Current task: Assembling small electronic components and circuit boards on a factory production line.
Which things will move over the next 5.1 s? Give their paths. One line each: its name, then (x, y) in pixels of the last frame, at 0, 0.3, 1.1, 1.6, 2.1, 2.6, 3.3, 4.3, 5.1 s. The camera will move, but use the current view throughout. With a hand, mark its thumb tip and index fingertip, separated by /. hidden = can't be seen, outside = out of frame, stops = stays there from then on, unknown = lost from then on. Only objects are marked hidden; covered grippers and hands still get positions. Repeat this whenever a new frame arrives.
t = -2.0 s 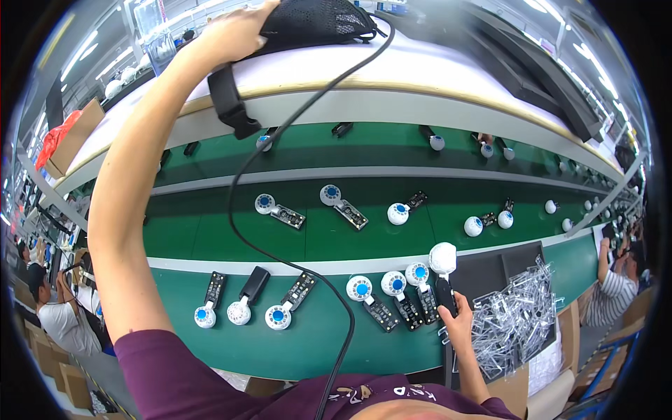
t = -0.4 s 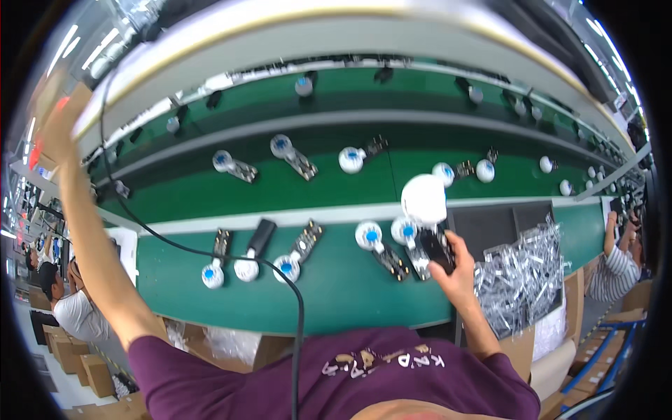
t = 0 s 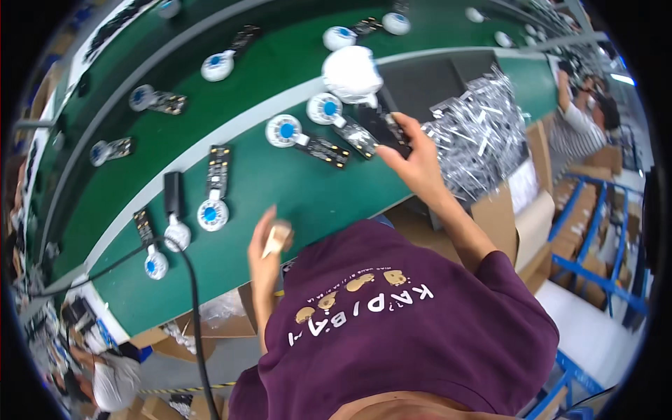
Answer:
white-headed handheld fan: (368, 97) (320, 135) (264, 162) stops
white-headed handheld fan: (227, 57) (227, 57) (227, 57) (173, 92) (157, 105) (203, 67) (235, 103) (303, 22) (259, 33)
white-headed handheld fan: (350, 34) (350, 34) (350, 34) (350, 34) (350, 34) (350, 34) (350, 34) (350, 34) (190, 198)
white-headed handheld fan: (397, 20) (397, 20) (397, 20) (397, 20) (397, 20) (397, 20) (397, 20) (397, 20) (244, 87)
clear plastic cover: hidden hidden (452, 133) (458, 121) (414, 78) (423, 82) (253, 114) (321, 26) (278, 30)
left hand: (282, 232)/(274, 212) (336, 118)/(338, 113) (247, 169)/(225, 159) (160, 94)/(161, 116) (144, 108)/(145, 115) (143, 70)/(157, 52) (220, 83)/(214, 83) (192, 102)/(165, 98) (205, 218)/(180, 219)
right hand: (383, 151)/(391, 118) (367, 170)/(370, 144) (463, 132)/(461, 121) (468, 121)/(463, 117) (423, 111)/(414, 99) (427, 95)/(432, 75) (276, 129)/(274, 87) (343, 13)/(340, 26) (281, 86)/(264, 67)

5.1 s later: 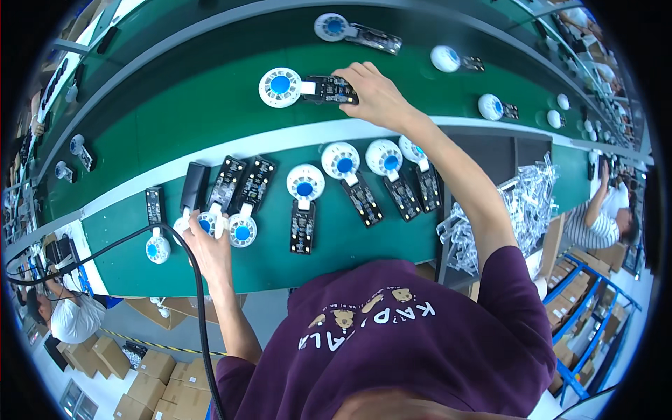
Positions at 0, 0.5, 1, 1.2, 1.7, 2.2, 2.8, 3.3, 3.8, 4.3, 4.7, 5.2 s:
white-headed handheld fan: (304, 88) (430, 177) (453, 166) (460, 171) (429, 169) (404, 153) (403, 157) (391, 166) (448, 59) (465, 85) stops
white-headed handheld fan: (455, 60) (455, 60) (455, 60) (455, 60) (455, 60) (455, 60) (455, 60) (455, 60) (455, 60) (354, 44) (425, 127) (451, 175)
clear plastic cover: hidden hidden (491, 218) (506, 200) (513, 175) (506, 142) (410, 176) (410, 172) (465, 70) (476, 94) stops
clear plastic cover: hidden hidden hidden hidden hidden hidden hidden hidden hidden (476, 176) (477, 190) (492, 199)
left hand: (224, 220)/(196, 213) (355, 114)/(337, 99) (391, 96)/(384, 95) (397, 100)/(392, 102) (362, 102)/(369, 109) (353, 93)/(354, 94) (356, 94)/(341, 87) (377, 142)/(369, 124) (298, 61)/(261, 61) (278, 32)/(243, 28) (320, 44)/(345, 52) (408, 99)/(411, 106)
right hand: (348, 105)/(337, 76) (414, 180)/(429, 149) (461, 199)/(471, 181) (477, 170)/(482, 158) (479, 159)/(482, 146) (469, 139)/(483, 126) (385, 177)/(403, 143) (413, 136)/(387, 142) (470, 63)/(458, 71) (475, 166)/(481, 165) (477, 187)/(483, 175) (494, 200)/(493, 173)

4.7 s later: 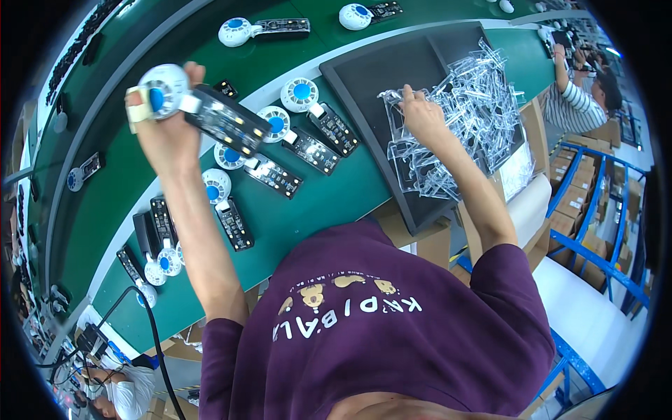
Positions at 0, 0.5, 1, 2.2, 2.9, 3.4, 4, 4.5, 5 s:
white-headed handheld fan: (194, 105) (258, 116) (262, 119) (202, 132) (171, 41) (104, 148) stops
white-headed handheld fan: (224, 91) (224, 91) (224, 91) (224, 91) (224, 91) (88, 218) (233, 229) (246, 230) (246, 230)
white-headed handheld fan: (368, 15) (368, 15) (368, 15) (368, 15) (368, 15) (368, 15) (368, 15) (168, 118) (185, 106)
clear plastic cover: (395, 107) (413, 114) (303, 118) (254, 122) (181, 38) (115, 137) stops
clear plastic cover: hidden hidden hidden hidden hidden hidden (403, 104) (306, 83) (223, 94)
left hand: (129, 92)/(166, 71) (204, 79)/(239, 73) (213, 91)/(230, 85) (227, 105)/(229, 89) (103, 197)/(90, 215) (92, 229)/(84, 229) (216, 200)/(188, 185) (154, 110)/(156, 118) (165, 84)/(158, 92)
right hand: (402, 104)/(404, 88) (426, 110)/(411, 81) (340, 124)/(337, 83) (289, 86)/(285, 77) (246, 4)/(250, 9) (382, 84)/(384, 73) (403, 103)/(397, 92) (300, 96)/(294, 82) (228, 114)/(210, 81)

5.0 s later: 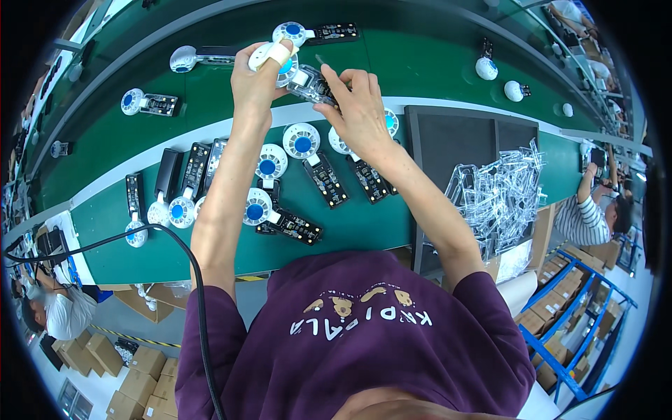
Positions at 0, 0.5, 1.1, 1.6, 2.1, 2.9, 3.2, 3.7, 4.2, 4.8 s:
white-headed handheld fan: (294, 76) (310, 83) (352, 98) (235, 55) stops
white-headed handheld fan: (312, 34) (312, 34) (312, 34) (312, 34) (219, 44) (368, 79) (372, 84) (376, 89) (384, 87) (362, 119)
clear plastic cover: (314, 84) (339, 100) (377, 111) (235, 75) stops
clear plastic cover: hidden hidden hidden (486, 173) (460, 167) (388, 89) (378, 103) (384, 96) (385, 106) (388, 121)
left hand: (291, 44)/(269, 46) (318, 70)/(328, 62) (379, 88)/(373, 75) (298, 20)/(271, 18) (193, 40)/(193, 51) (336, 36)/(319, 39) (350, 39)/(327, 34) (354, 45)/(329, 39) (368, 46)/(337, 35) (376, 112)/(362, 91)
right hand: (323, 105)/(327, 68) (346, 119)/(355, 72) (415, 87)/(389, 96) (471, 185)/(476, 181) (472, 183)/(468, 166) (398, 97)/(398, 83) (397, 107)/(399, 93) (388, 116)/(404, 84) (383, 123)/(400, 90) (418, 98)/(392, 101)

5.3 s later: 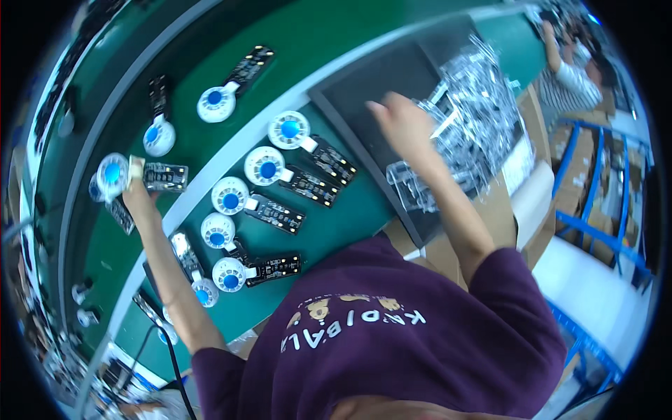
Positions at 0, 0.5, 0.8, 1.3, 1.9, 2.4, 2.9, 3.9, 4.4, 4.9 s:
white-headed handheld fan: (136, 174) (85, 322) stops
white-headed handheld fan: (159, 121) (159, 121) (159, 121) (159, 121) (159, 121) (159, 121) (159, 121) (134, 257) (187, 279) (195, 274)
white-headed handheld fan: (231, 87) (231, 87) (231, 87) (231, 87) (231, 87) (231, 87) (231, 87) (197, 85) (258, 145) (210, 208)
clear plastic cover: (165, 176) (95, 323) stops
clear plastic cover: hidden (432, 122) (424, 123) (403, 127) (179, 368) outside (456, 414) (123, 180) (264, 199) (225, 226)
left hand: (139, 157)/(146, 159) (192, 151)/(206, 76) (141, 284)/(117, 207) (99, 313)/(77, 258) (101, 368)/(85, 348) (112, 384)/(89, 364) (125, 398)/(105, 383) (149, 260)/(129, 260) (209, 276)/(174, 270) (173, 195)/(174, 154)
right hand: (366, 111)/(381, 114) (427, 121)/(433, 122) (429, 115)/(426, 119) (433, 101)/(422, 99) (469, 157)/(301, 17) unknown

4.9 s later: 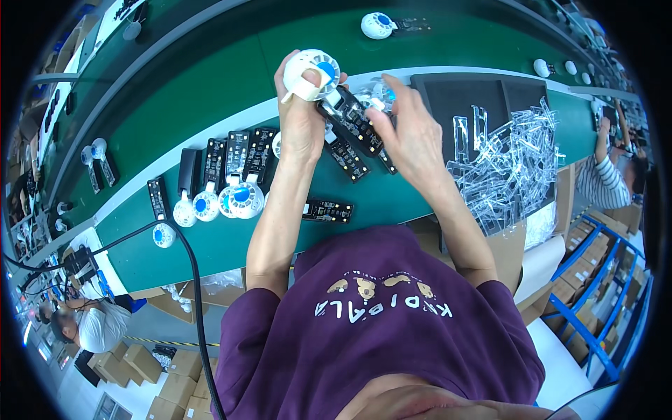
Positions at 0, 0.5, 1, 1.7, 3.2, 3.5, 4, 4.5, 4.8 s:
white-headed handheld fan: (334, 100) (352, 89) (357, 100) (237, 58) (220, 66) stops
white-headed handheld fan: (392, 24) (392, 24) (392, 24) (392, 24) (390, 68) (394, 75) (401, 84) (320, 24) (296, 29)
clear plastic cover: (373, 102) (369, 99) (386, 114) (256, 73) (229, 80) stops
clear plastic cover: hidden hidden (470, 138) (460, 126) (399, 84) (407, 88) (426, 99) (334, 48) (306, 45)
left hand: (312, 71)/(307, 55) (333, 74)/(320, 54) (360, 92)/(360, 84) (234, 50)/(235, 55) (376, 43)/(356, 43) (377, 57)/(370, 52) (407, 74)/(400, 65) (323, 18)/(314, 23) (366, 56)/(349, 47)
right hand: (364, 120)/(384, 82) (352, 114)/(370, 76) (377, 110)/(384, 85) (453, 127)/(459, 122) (387, 102)/(406, 69) (395, 108)/(410, 73) (443, 86)/(426, 83) (467, 108)/(481, 110) (462, 130)/(479, 113)

